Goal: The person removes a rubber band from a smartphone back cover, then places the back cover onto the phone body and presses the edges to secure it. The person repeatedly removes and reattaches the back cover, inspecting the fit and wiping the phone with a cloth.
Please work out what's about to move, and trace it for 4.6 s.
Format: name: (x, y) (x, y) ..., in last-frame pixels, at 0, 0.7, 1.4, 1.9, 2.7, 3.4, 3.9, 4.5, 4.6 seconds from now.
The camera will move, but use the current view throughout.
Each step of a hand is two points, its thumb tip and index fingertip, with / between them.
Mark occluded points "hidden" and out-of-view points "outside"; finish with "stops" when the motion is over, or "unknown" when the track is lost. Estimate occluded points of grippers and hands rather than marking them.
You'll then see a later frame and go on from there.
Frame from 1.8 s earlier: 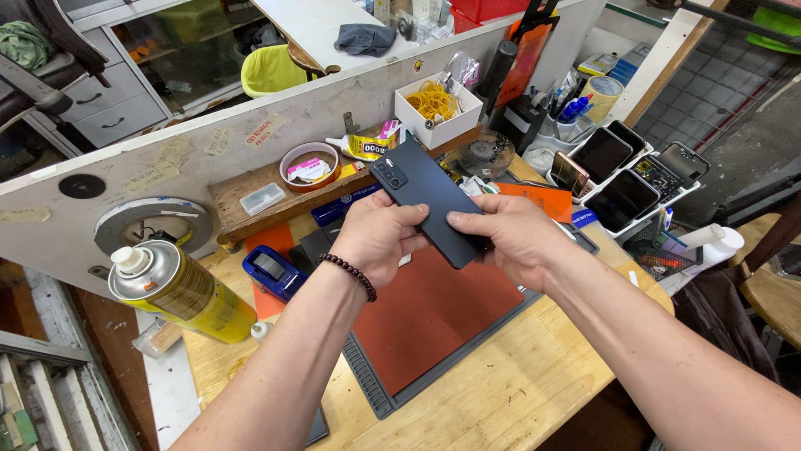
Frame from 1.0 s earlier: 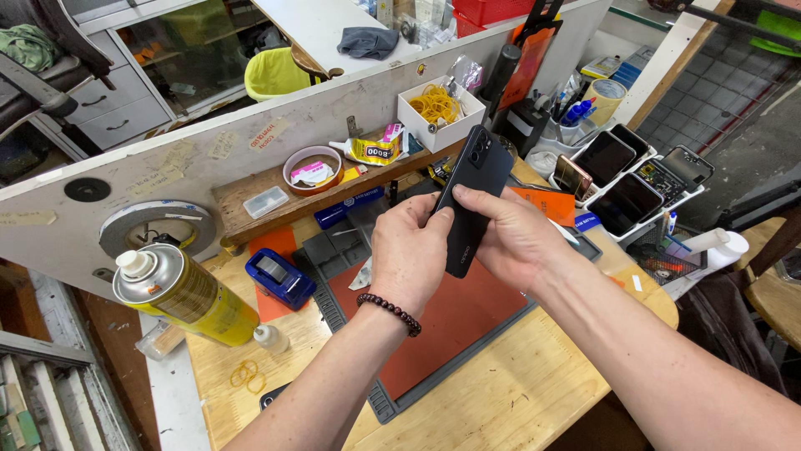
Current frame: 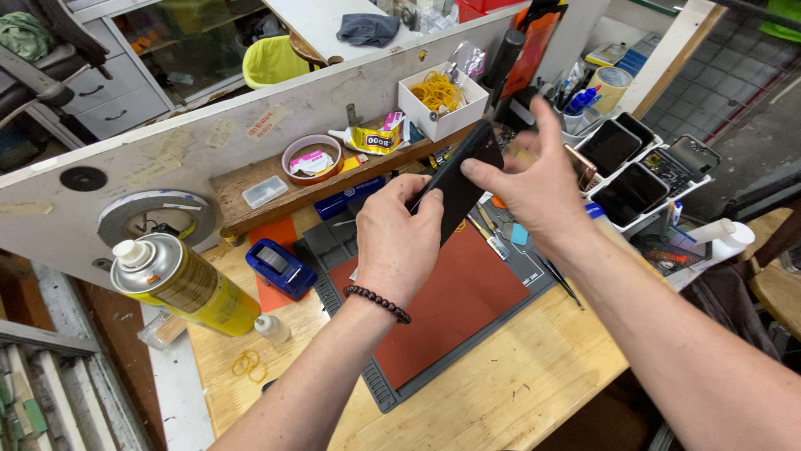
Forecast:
dark blue OPPO smartphone: (458, 188) (460, 229) (459, 232) (452, 221) (451, 219) (446, 239) (437, 229) (436, 221) (437, 219)
left hand: (436, 189)/(433, 186) (435, 218)/(438, 204) (430, 214)/(433, 204) (429, 213)/(429, 201) (420, 209)/(418, 198) (430, 212)/(450, 222) (413, 205)/(433, 215) (422, 193)/(435, 200) (425, 192)/(436, 196)
right hand: (461, 175)/(467, 139) (469, 202)/(460, 194) (466, 202)/(460, 197) (485, 196)/(479, 183) (489, 180)/(477, 165) (472, 195)/(465, 209) (456, 213)/(464, 228) (460, 223)/(463, 231) (458, 224)/(458, 233)

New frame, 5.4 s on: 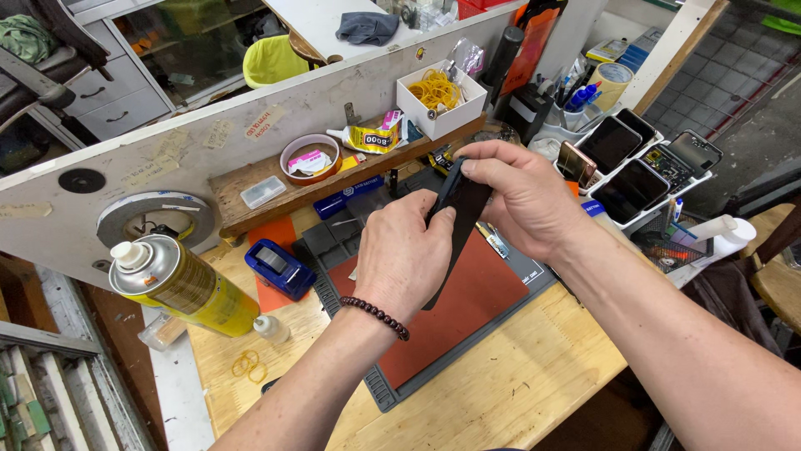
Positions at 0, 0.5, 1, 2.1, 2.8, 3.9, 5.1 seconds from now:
dark blue OPPO smartphone: (456, 228) (449, 244) (443, 245) (468, 244) (468, 237) (472, 242) (426, 212)
left hand: (448, 209)/(441, 222) (437, 208)/(435, 206) (430, 206)/(439, 209) (412, 197)/(420, 195) (420, 196)/(430, 190) (438, 181)/(437, 180) (402, 207)/(408, 204)
right hand: (472, 165)/(464, 156) (457, 179)/(447, 173) (466, 178)/(454, 178) (450, 191)/(439, 190) (454, 194)/(440, 176) (460, 186)/(440, 185) (451, 216)/(444, 198)

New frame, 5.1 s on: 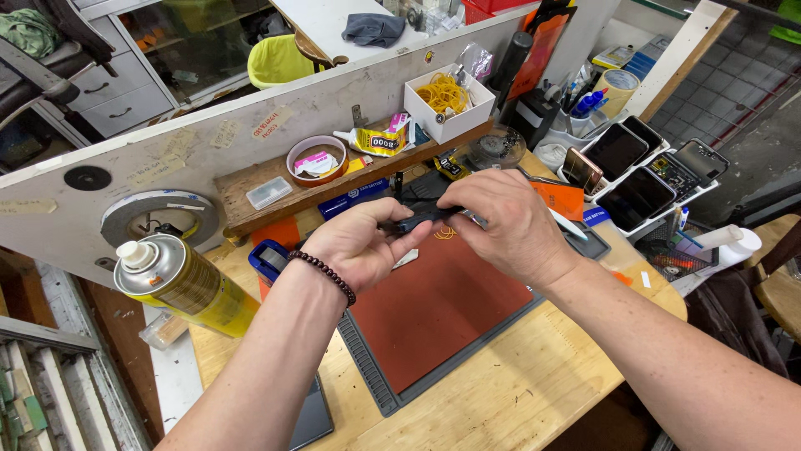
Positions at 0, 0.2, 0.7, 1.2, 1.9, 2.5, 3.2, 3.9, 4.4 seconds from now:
dark blue OPPO smartphone: (432, 215) (436, 215) (438, 211) (450, 194) (445, 183) (443, 195) (448, 218) (443, 231) (441, 237)
left hand: (407, 210)/(413, 207) (409, 205)/(416, 203) (410, 219)/(421, 199) (414, 219)/(421, 186) (410, 226)/(406, 170) (407, 191)/(412, 170) (425, 196)/(434, 191) (398, 186)/(415, 182) (394, 183)/(408, 188)
right hand: (456, 220)/(450, 202) (460, 218)/(458, 202) (462, 219)/(451, 204) (460, 213)/(454, 203) (487, 205)/(484, 174) (485, 192)/(482, 189) (454, 204)/(441, 195) (448, 212)/(441, 196) (446, 224)/(442, 206)

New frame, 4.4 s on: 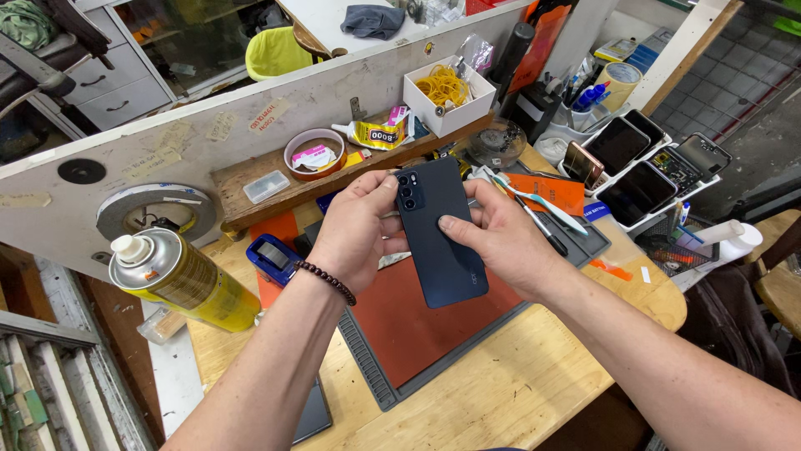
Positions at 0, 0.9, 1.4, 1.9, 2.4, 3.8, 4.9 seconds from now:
dark blue OPPO smartphone: (441, 232) (452, 241) (455, 234) (457, 228) (466, 215) (455, 262) (428, 279)
left hand: (393, 177)/(407, 182) (416, 196)/(430, 190) (434, 215)/(439, 184) (435, 217)/(441, 191) (446, 234)/(437, 234) (379, 216)/(382, 256) (419, 266)/(420, 263)
right hand: (445, 219)/(441, 201) (457, 217)/(441, 208) (460, 211)/(442, 205) (462, 208)/(446, 205) (475, 196)/(462, 200) (473, 250)/(461, 250) (447, 262)/(438, 268)

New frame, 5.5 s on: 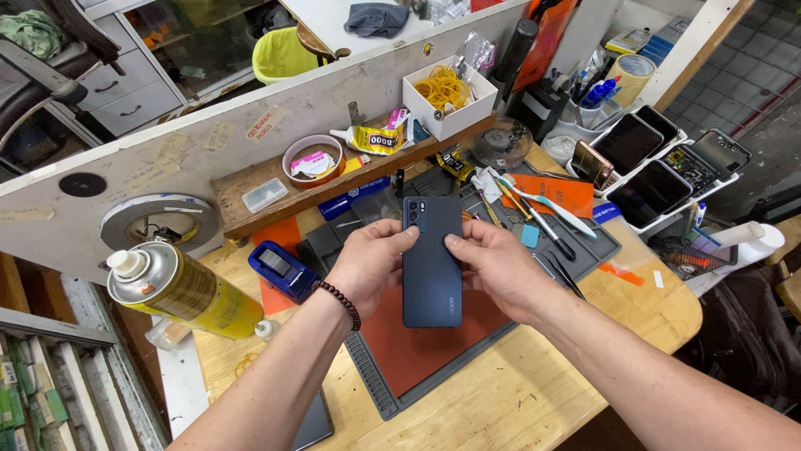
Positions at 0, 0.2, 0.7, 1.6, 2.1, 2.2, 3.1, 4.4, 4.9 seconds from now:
dark blue OPPO smartphone: (432, 261) (427, 259) (431, 243) (450, 248) (450, 244) (451, 243) (473, 246) (454, 233) (440, 224)
left hand: (418, 225)/(419, 234) (414, 221)/(416, 220) (426, 218)/(427, 210) (419, 201)/(433, 185) (405, 197)/(422, 203) (406, 198)/(425, 202) (430, 219)/(450, 201) (425, 221)/(407, 208) (419, 222)/(424, 214)
right hand: (451, 238)/(441, 241) (445, 236)/(433, 233) (451, 220)/(438, 209) (462, 198)/(445, 199) (425, 218)/(437, 173) (424, 218)/(439, 172) (442, 209)/(422, 206) (453, 235)/(429, 206) (458, 209)/(440, 201)

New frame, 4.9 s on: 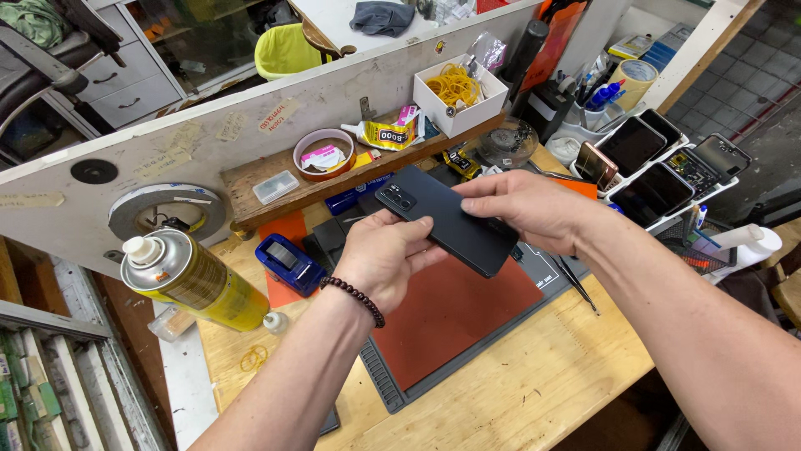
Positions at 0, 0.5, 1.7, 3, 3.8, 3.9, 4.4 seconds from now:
dark blue OPPO smartphone: (447, 220) (445, 215) (446, 213) (435, 223) (437, 250) (436, 258) (427, 265)
left hand: (426, 218)/(431, 210) (426, 220)/(430, 222) (431, 203)/(444, 221) (414, 218)/(426, 217) (429, 233)/(443, 223) (428, 236)/(446, 228) (421, 250)/(431, 235)
right hand: (465, 206)/(446, 198) (471, 204)/(455, 198) (474, 209)/(449, 207) (463, 230)/(448, 222) (428, 265)/(435, 239) (426, 273)/(431, 251) (441, 235)/(449, 213)

